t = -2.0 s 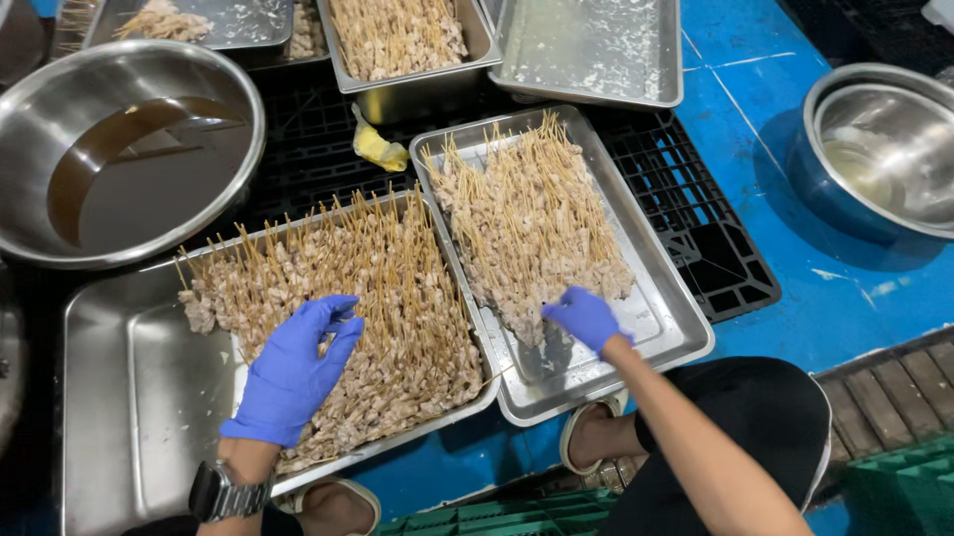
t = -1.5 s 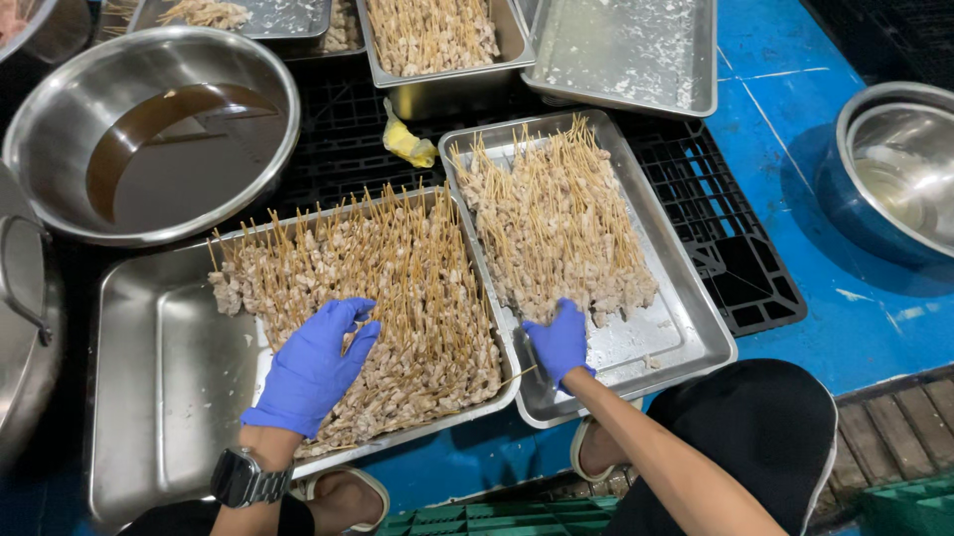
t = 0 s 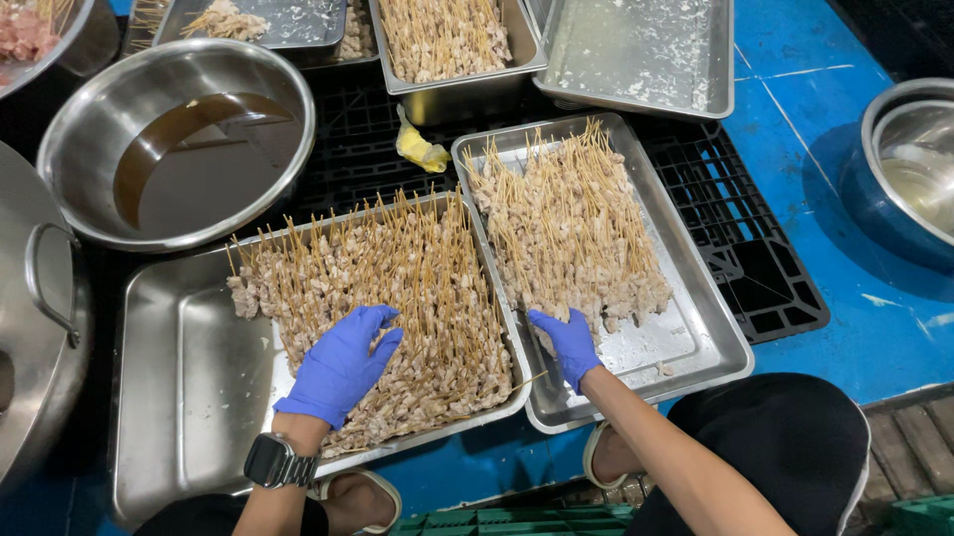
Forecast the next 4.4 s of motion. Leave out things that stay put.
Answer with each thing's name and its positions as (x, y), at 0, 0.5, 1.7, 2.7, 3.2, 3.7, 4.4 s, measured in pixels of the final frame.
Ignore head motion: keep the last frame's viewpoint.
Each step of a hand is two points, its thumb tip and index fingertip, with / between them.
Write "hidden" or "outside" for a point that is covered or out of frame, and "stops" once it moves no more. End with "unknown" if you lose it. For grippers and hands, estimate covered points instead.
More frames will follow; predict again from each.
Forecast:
bunch of pale meat skewers: (547, 322) (544, 323) (557, 316) (499, 333) (457, 331) (452, 329) (441, 330)
left hand: (397, 337)/(391, 317) (398, 335)/(392, 315) (389, 337)/(382, 317) (485, 321)/(492, 303) (461, 317)/(463, 304) (456, 316)/(462, 303) (441, 315)/(447, 303)
right hand: (534, 314)/(540, 305) (531, 307)/(532, 305) (558, 306)/(558, 299) (507, 339)/(494, 295) (488, 333)/(484, 317) (485, 331)/(480, 318) (470, 349)/(470, 315)

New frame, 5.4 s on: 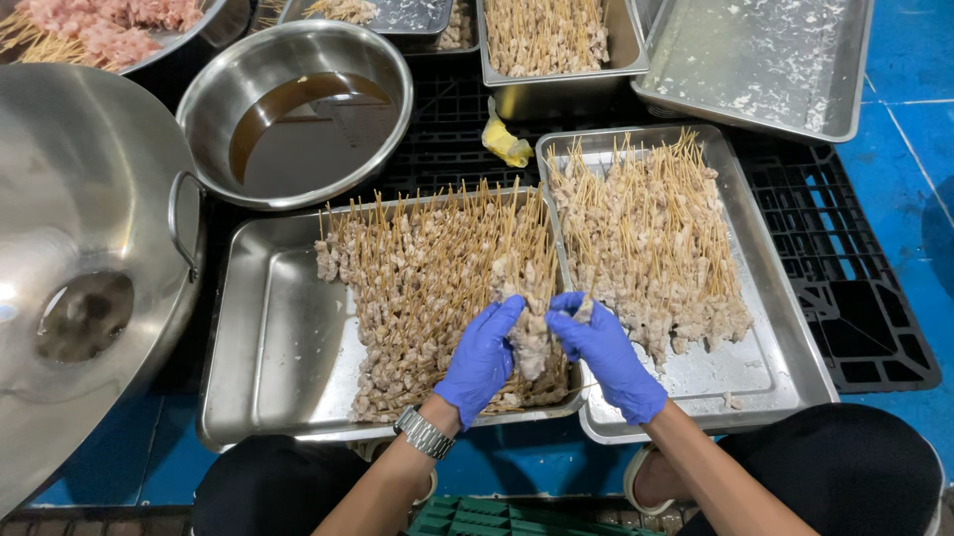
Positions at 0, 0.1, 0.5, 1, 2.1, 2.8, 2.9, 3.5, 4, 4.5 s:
bunch of pale meat skewers: (528, 316) (526, 315) (524, 335) (541, 328) (534, 321) (538, 329) (543, 328) (550, 332) stops
left hand: (511, 308)/(519, 304) (508, 307)/(512, 295) (503, 304)/(542, 321) (545, 349)/(560, 339) (537, 332)/(537, 307) (540, 326)/(548, 307) (548, 334)/(552, 305) (555, 352)/(551, 323) (534, 320)/(543, 309) (528, 345)/(538, 321)
right hand: (552, 317)/(553, 314) (551, 320)/(551, 315) (573, 298)/(558, 288) (570, 308)/(564, 297) (557, 316)/(552, 313) (567, 314)/(561, 309) (570, 309)/(565, 305) (579, 297)/(574, 299) (594, 296)/(583, 293) (586, 295)/(576, 297)

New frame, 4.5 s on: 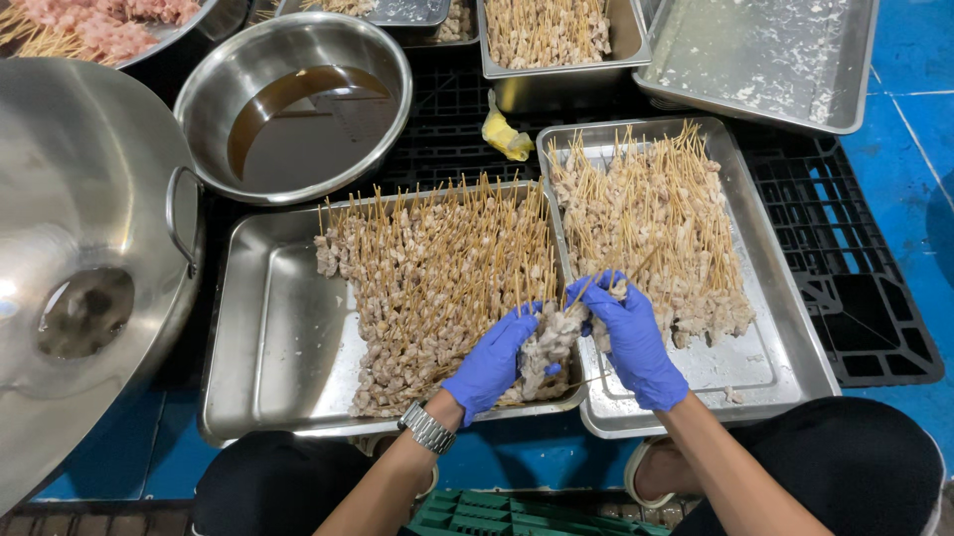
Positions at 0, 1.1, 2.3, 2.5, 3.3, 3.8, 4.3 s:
bunch of pale meat skewers: (553, 331) (542, 330) (549, 321) (554, 326) (535, 317) (537, 315) (546, 315)
left hand: (530, 339)/(540, 315) (527, 312)/(542, 305) (550, 347)/(533, 288) (543, 330)/(536, 291) (537, 323)/(528, 291) (529, 311)/(526, 284) (529, 320)/(531, 293)
right hand: (588, 289)/(578, 290) (561, 318)/(550, 290) (547, 320)/(548, 312) (568, 301)/(560, 302) (542, 328)/(543, 310) (550, 318)/(545, 303) (574, 290)/(566, 288)

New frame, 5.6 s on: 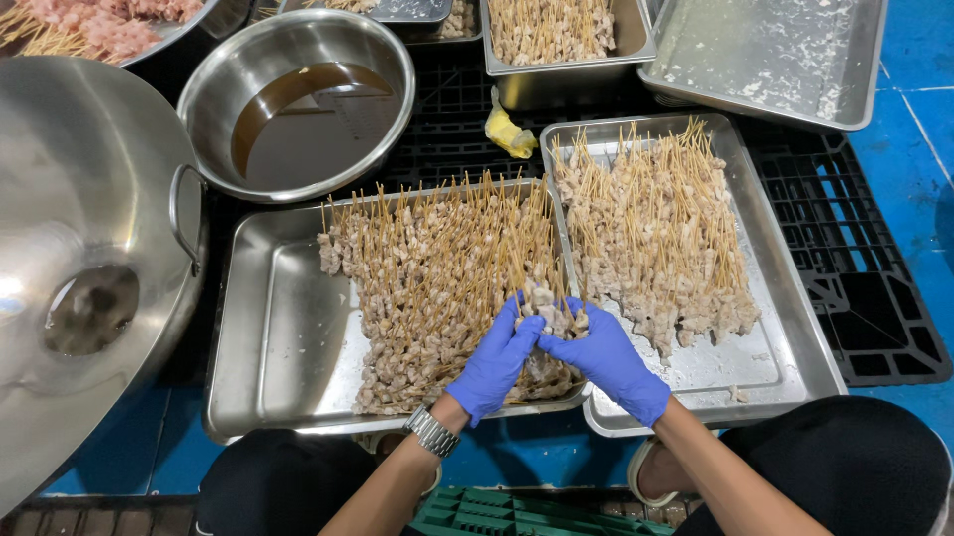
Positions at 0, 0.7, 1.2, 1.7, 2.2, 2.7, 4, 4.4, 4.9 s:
bunch of pale meat skewers: (547, 313) (544, 312) (520, 315) (538, 319) (551, 317) (560, 318) (561, 304) (602, 304) (613, 343)
left hand: (535, 324)/(532, 292) (510, 302)/(528, 290) (514, 303)/(510, 286) (512, 309)/(520, 297) (541, 330)/(533, 301) (542, 333)/(541, 302) (540, 317)/(527, 285) (520, 300)/(515, 282) (526, 300)/(531, 277)
right hand: (541, 339)/(543, 312) (549, 322)/(537, 304) (531, 345)/(528, 322) (544, 317)/(544, 316) (552, 317)/(552, 304) (565, 303)/(560, 294) (560, 308)/(563, 288) (598, 286)/(591, 275) (614, 374)/(625, 345)

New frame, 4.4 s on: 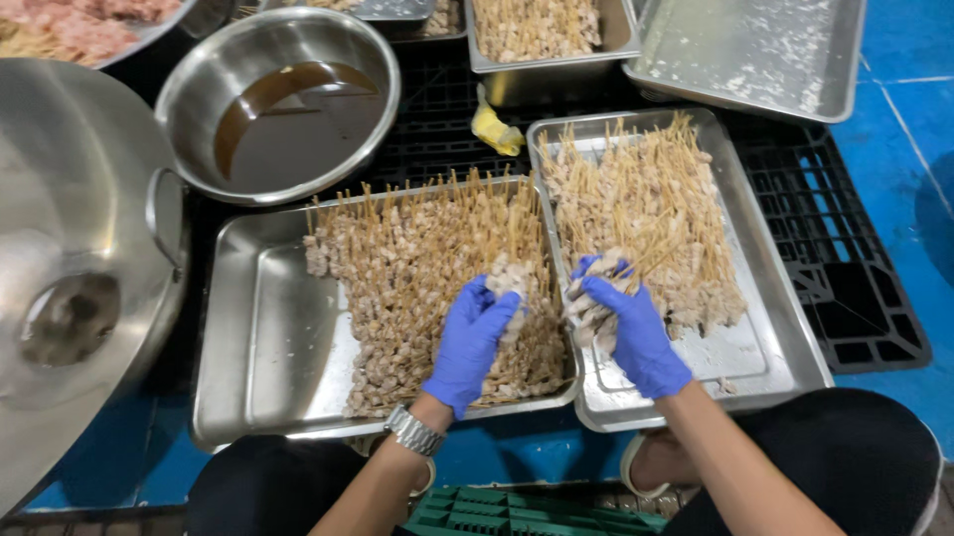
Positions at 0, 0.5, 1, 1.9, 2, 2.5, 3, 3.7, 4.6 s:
bunch of pale meat skewers: (593, 301) (605, 339) (555, 304) (553, 313) (550, 308) (553, 313) (559, 313) (547, 321) (608, 367)
left hand: (511, 299)/(506, 280) (518, 298)/(522, 275) (547, 322)/(553, 304) (546, 320)/(554, 308) (540, 316)/(546, 305) (541, 319)/(543, 298) (537, 315)/(543, 296) (531, 311)/(539, 299) (513, 297)/(526, 290)
right hand: (590, 282)/(582, 272) (606, 370)/(617, 342) (604, 311)/(600, 291) (570, 300)/(559, 291) (568, 313)/(556, 289) (569, 301)/(561, 300) (573, 303)/(558, 303) (553, 322)/(544, 308) (597, 360)/(610, 338)

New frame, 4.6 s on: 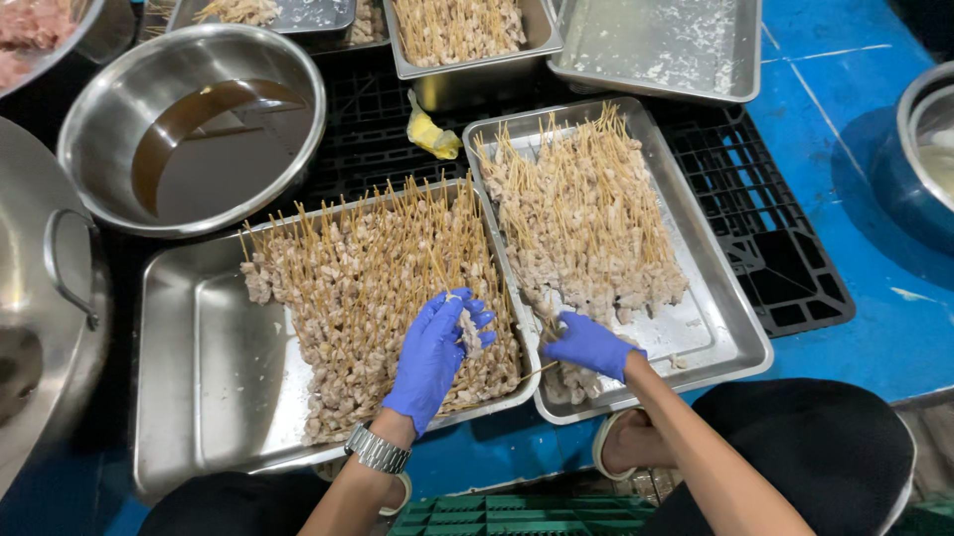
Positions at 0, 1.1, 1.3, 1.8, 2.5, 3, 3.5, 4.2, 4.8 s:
bunch of pale meat skewers: (563, 357) (570, 363) (575, 365) (600, 298) (252, 311) (254, 288) (267, 272) (259, 266) (272, 280)
left hand: (453, 303)/(467, 293) (434, 297)/(446, 287) (403, 285)/(418, 277) (227, 272)/(221, 262) (226, 269)/(218, 250) (240, 315)/(227, 301) (263, 319)/(227, 290) (280, 306)/(231, 264) (212, 283)/(179, 275)
right hand: (552, 352)/(563, 329) (554, 334)/(564, 324) (570, 340)/(572, 335) (620, 277)/(620, 267) (224, 283)/(238, 279) (229, 265)/(247, 264) (240, 239)/(256, 230) (219, 231)/(209, 211) (225, 216)/(216, 200)

